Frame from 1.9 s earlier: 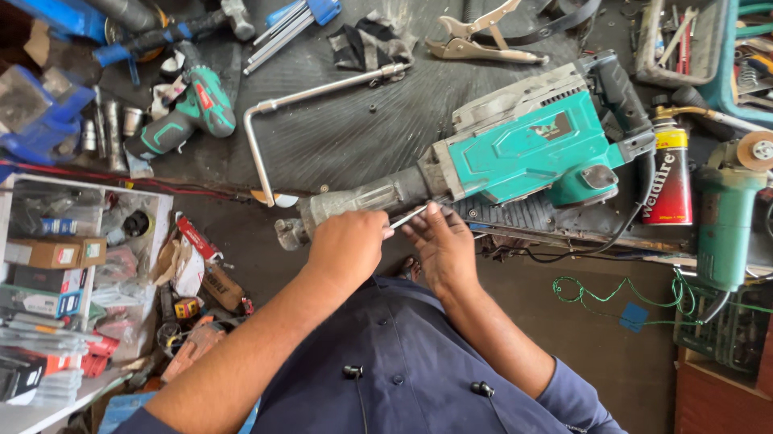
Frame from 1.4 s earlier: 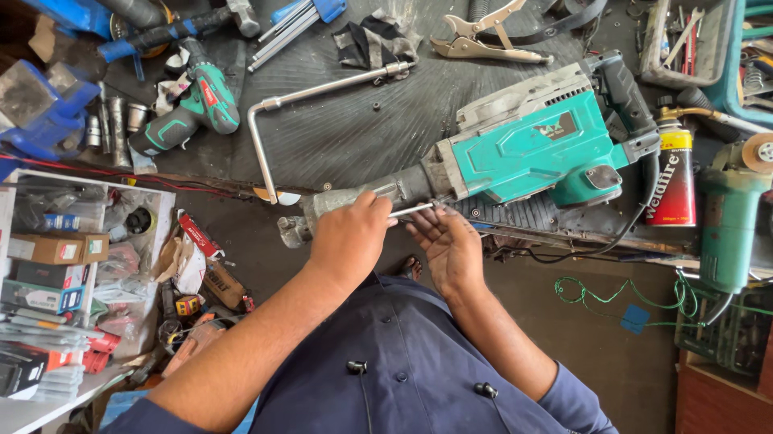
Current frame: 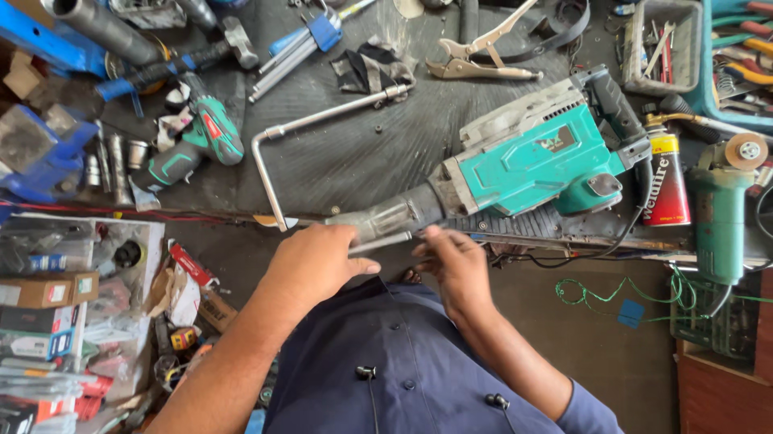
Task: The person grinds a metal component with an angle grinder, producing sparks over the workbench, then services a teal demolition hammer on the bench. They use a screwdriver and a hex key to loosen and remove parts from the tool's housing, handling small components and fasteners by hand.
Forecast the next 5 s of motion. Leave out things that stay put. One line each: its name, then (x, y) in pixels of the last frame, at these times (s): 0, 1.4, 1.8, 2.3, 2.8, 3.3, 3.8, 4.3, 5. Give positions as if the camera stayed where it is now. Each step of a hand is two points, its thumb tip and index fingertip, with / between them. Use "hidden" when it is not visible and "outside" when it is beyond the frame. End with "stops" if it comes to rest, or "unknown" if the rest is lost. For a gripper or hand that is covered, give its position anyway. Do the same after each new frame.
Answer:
teal demolition hammer: (490, 176) (489, 182) (487, 196) (494, 184) (466, 134) (465, 153) (472, 157) stops
long silver hex key: (379, 244) (248, 254) (264, 268) (267, 259) (254, 244) (234, 204) (263, 171) (388, 209) (388, 214)
left hand: (376, 266)/(349, 256) (268, 224)/(280, 218) (275, 248)/(291, 237) (280, 243)/(301, 271) (261, 207)/(256, 183) (250, 183)/(262, 175) (266, 192)/(252, 176) (363, 224)/(371, 204) (344, 242)/(349, 230)
right hand: (437, 229)/(428, 235) (546, 206)/(619, 180) (560, 228)/(634, 211) (575, 136)/(664, 75) (535, 70)/(606, 23) (524, 87)/(569, 65) (506, 195)/(514, 192) (422, 201)/(414, 204) (433, 193)/(424, 197)

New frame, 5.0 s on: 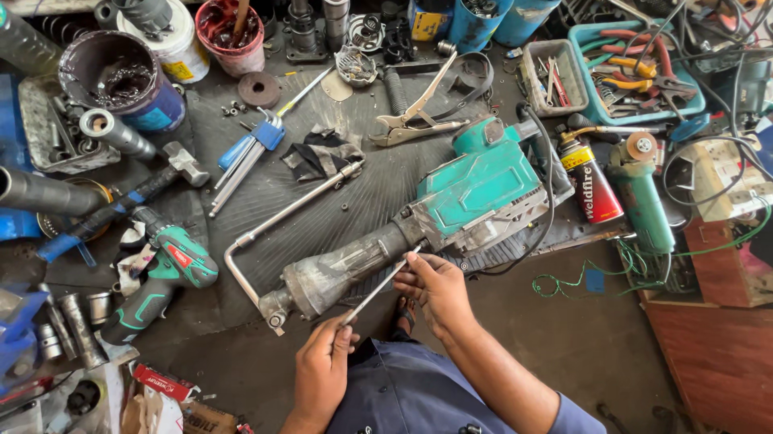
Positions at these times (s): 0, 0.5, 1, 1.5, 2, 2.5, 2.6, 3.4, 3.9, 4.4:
left hand: (348, 329)/(349, 314) (345, 321)/(349, 318) (337, 306)/(349, 323) (353, 331)/(337, 306) (344, 319)/(338, 318) (344, 319)/(347, 331) (353, 333)/(335, 315) (351, 315)/(339, 317) (341, 315)/(349, 332) (340, 312)/(350, 331)
right hand: (415, 255)/(406, 260) (411, 256)/(403, 261) (400, 267)/(390, 268) (391, 269)/(382, 266) (397, 270)/(391, 270) (394, 263)/(389, 265) stops

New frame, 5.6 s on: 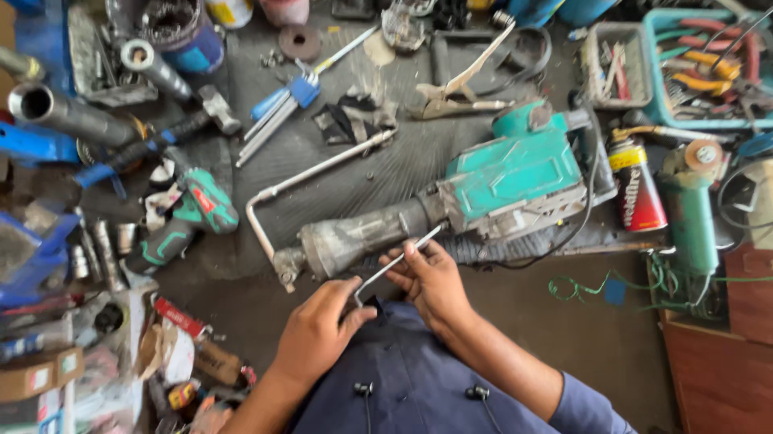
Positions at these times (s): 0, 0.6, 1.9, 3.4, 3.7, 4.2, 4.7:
left hand: (368, 312)/(355, 286) (360, 279)/(354, 291) (352, 290)/(344, 286) (359, 306)/(344, 279) (376, 280)/(361, 277) (375, 268)/(363, 263) (376, 248)/(373, 261)

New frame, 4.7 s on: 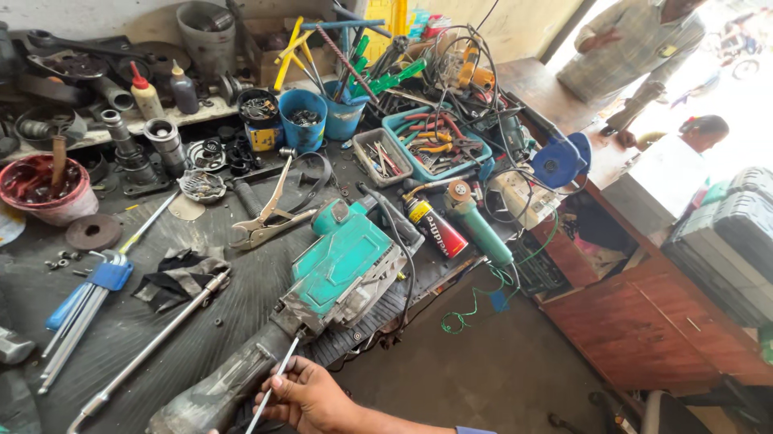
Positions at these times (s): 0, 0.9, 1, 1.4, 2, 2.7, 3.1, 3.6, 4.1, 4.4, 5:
long silver hex key: (271, 392) (271, 393) (273, 398) (263, 393) (267, 399) (265, 394) (264, 400) (265, 400) (270, 380) (271, 379) (269, 366)
left hand: (258, 389)/(260, 404) (229, 408)/(251, 428) (223, 426)/outside outside outside outside outside outside (252, 423)/(237, 417) (256, 420)/(233, 404) (251, 398)/(235, 404)
right hand: (274, 376)/(274, 371) (273, 380)/(271, 376) (275, 379)/(274, 378) (275, 378)/(273, 376) (276, 381)/(274, 378) (274, 379)/(271, 377) (275, 381)/(275, 379) (276, 377)/(276, 376) (278, 378)/(268, 367) (272, 369)/(276, 372) (303, 377)/(304, 365)

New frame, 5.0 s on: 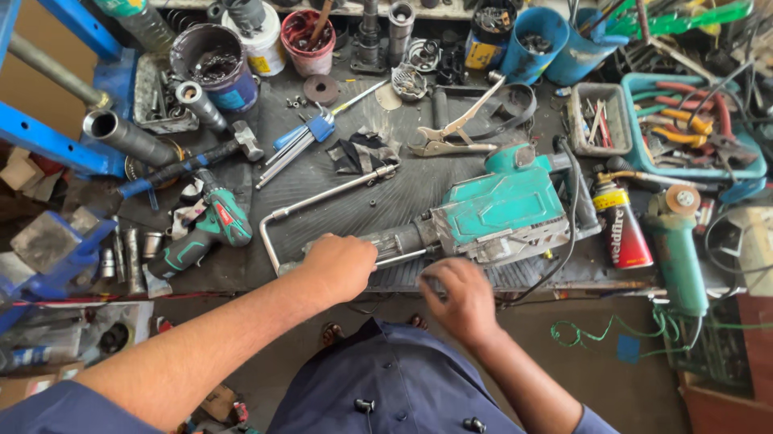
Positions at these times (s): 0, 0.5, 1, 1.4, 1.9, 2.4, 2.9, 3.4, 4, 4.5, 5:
long silver hex key: (396, 258) (403, 259) (401, 262) (391, 262) (404, 255) (406, 256) (401, 260) (285, 245) (274, 251) (289, 234) (378, 218)
left hand: (373, 273)/(360, 270) (393, 269)/(378, 262) (383, 276)/(381, 263) (383, 276)/(380, 275) (382, 265)/(379, 265) (392, 263)/(385, 260) (382, 270)/(378, 262) (295, 252)/(275, 254) (275, 262)/(261, 264) (272, 253)/(278, 232) (366, 227)/(367, 220)
right hand: (417, 283)/(423, 275) (436, 262)/(438, 247) (429, 263)/(430, 246) (408, 272)/(402, 261) (425, 265)/(429, 249) (432, 260)/(434, 245) (433, 259)/(429, 242) (437, 261)/(420, 244) (411, 259)/(390, 245) (360, 143)/(355, 126) (486, 201)/(508, 171)

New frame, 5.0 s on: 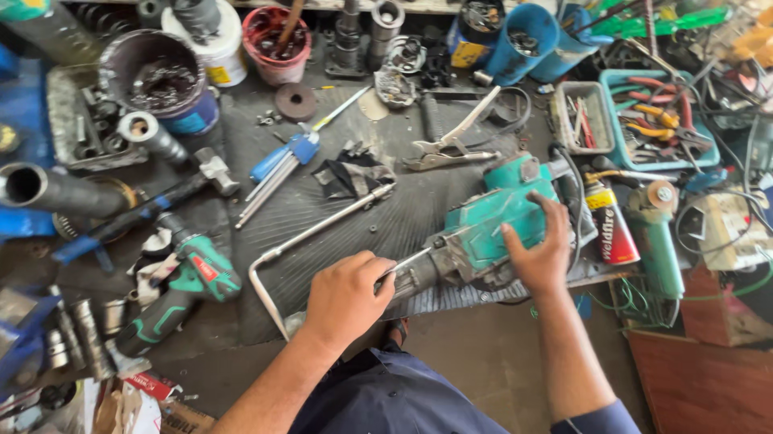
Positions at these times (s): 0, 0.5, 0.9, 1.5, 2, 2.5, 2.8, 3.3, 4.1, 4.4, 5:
long silver hex key: (402, 263) (407, 260) (408, 255) (408, 271) (397, 276) (393, 274) (403, 271) (397, 271) (396, 273) (405, 271) (401, 279)
left hand: (390, 274)/(389, 267) (398, 271)/(396, 263) (396, 258)/(394, 257) (349, 308)/(366, 289) (356, 281)/(342, 275) (358, 298)/(344, 306) (364, 301)/(348, 301) (351, 308)/(340, 278) (358, 280)/(338, 289) (363, 312)/(354, 291) (359, 318)/(350, 300)
right hand: (504, 226)/(527, 195) (509, 225)/(523, 210) (484, 253)/(485, 243) (371, 300)/(361, 286) (370, 293)/(368, 286) (374, 291)/(365, 278) (375, 294)/(364, 278) (374, 290)/(367, 280) (375, 298)/(366, 282) (374, 308)/(362, 288) (373, 316)/(357, 296)

